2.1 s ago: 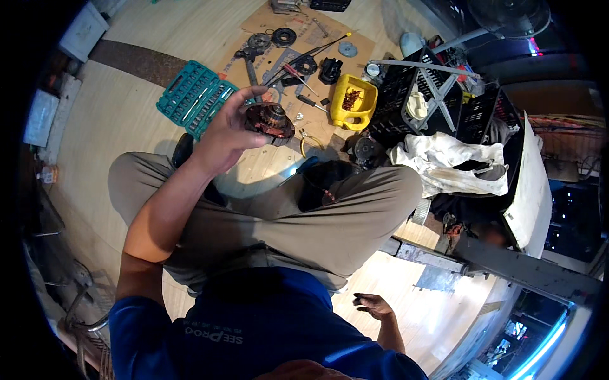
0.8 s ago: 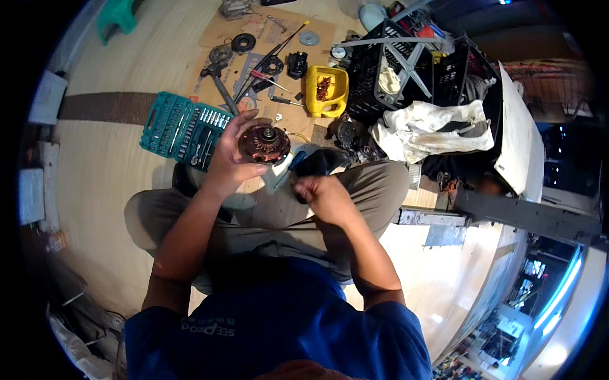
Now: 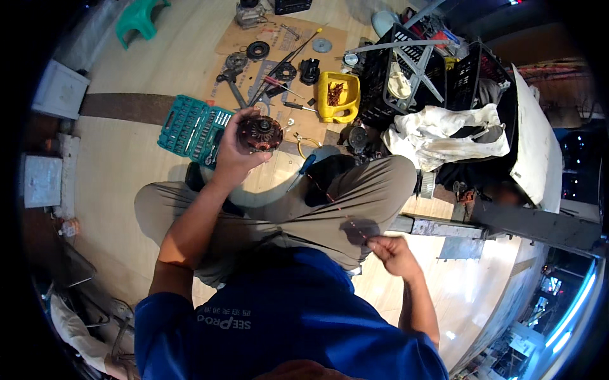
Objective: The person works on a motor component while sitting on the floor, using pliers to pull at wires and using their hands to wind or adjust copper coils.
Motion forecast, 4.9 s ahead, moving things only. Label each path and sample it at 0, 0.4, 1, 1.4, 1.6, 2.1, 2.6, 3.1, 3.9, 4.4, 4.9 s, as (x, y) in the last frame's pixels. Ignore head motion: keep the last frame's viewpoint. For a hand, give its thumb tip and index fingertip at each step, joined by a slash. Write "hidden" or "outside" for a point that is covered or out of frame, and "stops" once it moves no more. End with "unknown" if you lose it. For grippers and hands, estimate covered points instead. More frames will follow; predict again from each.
copper-wound motor armature: (260, 134) (275, 143) (282, 147) (282, 155) (275, 147) (280, 155) (259, 128) (258, 122) (276, 150) (281, 164) (277, 150)
thin copper wire strand: (335, 204) (324, 184) hidden hidden hidden (329, 174) (347, 216) hidden hidden hidden hidden
left hand: (269, 157)/(252, 110) (281, 169)/(268, 117) (286, 172)/(277, 126) (281, 178)/(277, 127) (280, 172)/(272, 125) (272, 175)/(277, 121) (271, 145)/(254, 109) (262, 134)/(249, 107) (272, 176)/(270, 120) (275, 191)/(280, 132) (276, 175)/(273, 120)
right hand: (370, 245)/(368, 244) (374, 281)/(374, 277) (301, 172)/(294, 180) (324, 155)/(323, 155) (348, 174)/(348, 172) (384, 200)/(384, 198) (375, 246)/(373, 240) (372, 253)/(372, 252) (394, 226)/(397, 213) (307, 177)/(301, 182) (308, 204)/(306, 200)

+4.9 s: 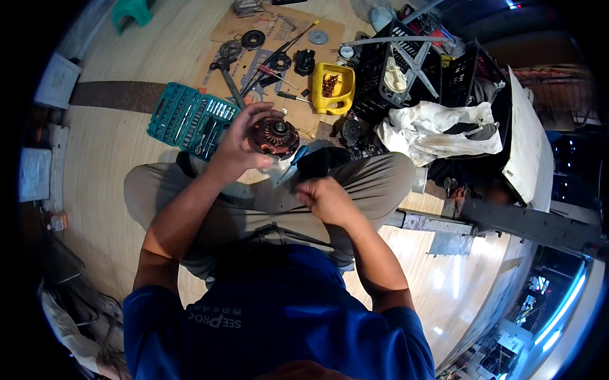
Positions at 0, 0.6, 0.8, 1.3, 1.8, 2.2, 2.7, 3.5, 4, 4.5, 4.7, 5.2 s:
copper-wound motor armature: (274, 137) (258, 119) (254, 114) (262, 119) (276, 131) (280, 141) (269, 141) (270, 135) (262, 123) (267, 134) (269, 141) (271, 151)
thin copper wire strand: hidden (331, 197) (314, 196) (323, 178) (317, 185) (302, 189) hidden hidden (316, 168) hidden hidden hidden
left hand: (273, 162)/(271, 106) (267, 139)/(254, 95) (264, 131)/(246, 92) (261, 132)/(253, 96) (270, 153)/(264, 102) (273, 168)/(271, 107) (272, 167)/(262, 110) (275, 163)/(265, 107) (267, 145)/(252, 96) (275, 160)/(264, 103) (273, 167)/(266, 109) (273, 180)/(274, 122)
right hand: (303, 194)/(301, 191) (352, 221)/(349, 212) (337, 244)/(332, 238) (378, 244)/(376, 240) (396, 256)/(395, 249) (300, 171)/(293, 164) (315, 183)/(310, 184) (388, 169)/(388, 162) (374, 240)/(373, 238) (386, 274)/(384, 263) (387, 209)/(387, 194) (301, 157)/(296, 160)

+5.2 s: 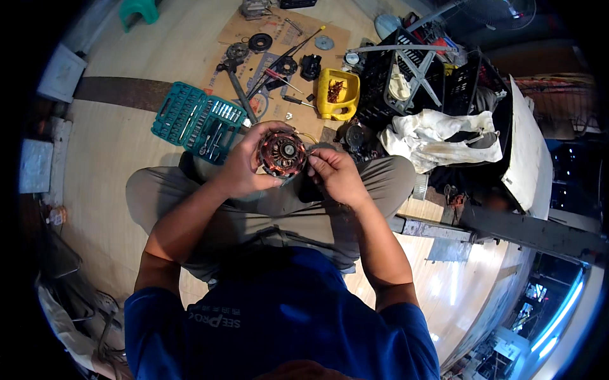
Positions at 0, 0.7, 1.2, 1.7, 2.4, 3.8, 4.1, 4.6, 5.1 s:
copper-wound motor armature: (283, 154) (283, 141) (266, 127) (264, 120) (280, 131) (290, 146) (286, 138) stops
left hand: (283, 183)/(286, 125) (283, 166)/(279, 111) (279, 151)/(265, 105) (266, 139)/(257, 98) (288, 150)/(278, 110) (281, 140)/(292, 130) (283, 149)/(286, 118) (283, 153)/(287, 115) (285, 156)/(287, 117)
right hand: (310, 161)/(305, 164) (322, 181)/(320, 179) (372, 220)/(372, 214) (386, 255)/(385, 253) (333, 164)/(336, 147) (313, 147)/(296, 153) (294, 169)/(303, 157) (294, 170)/(293, 172) (294, 175)/(293, 173)

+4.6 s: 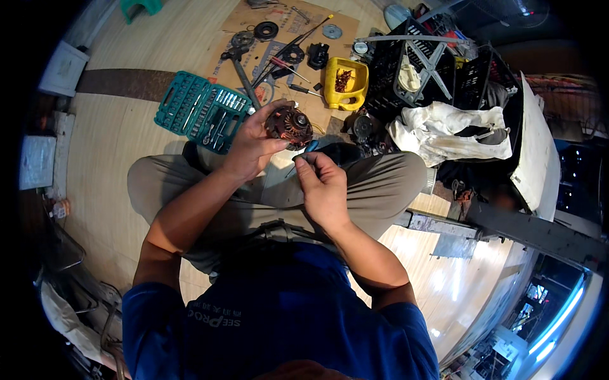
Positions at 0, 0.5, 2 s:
right hand: (297, 161)/(296, 163) (297, 166)/(296, 164) (317, 179)/(320, 176)

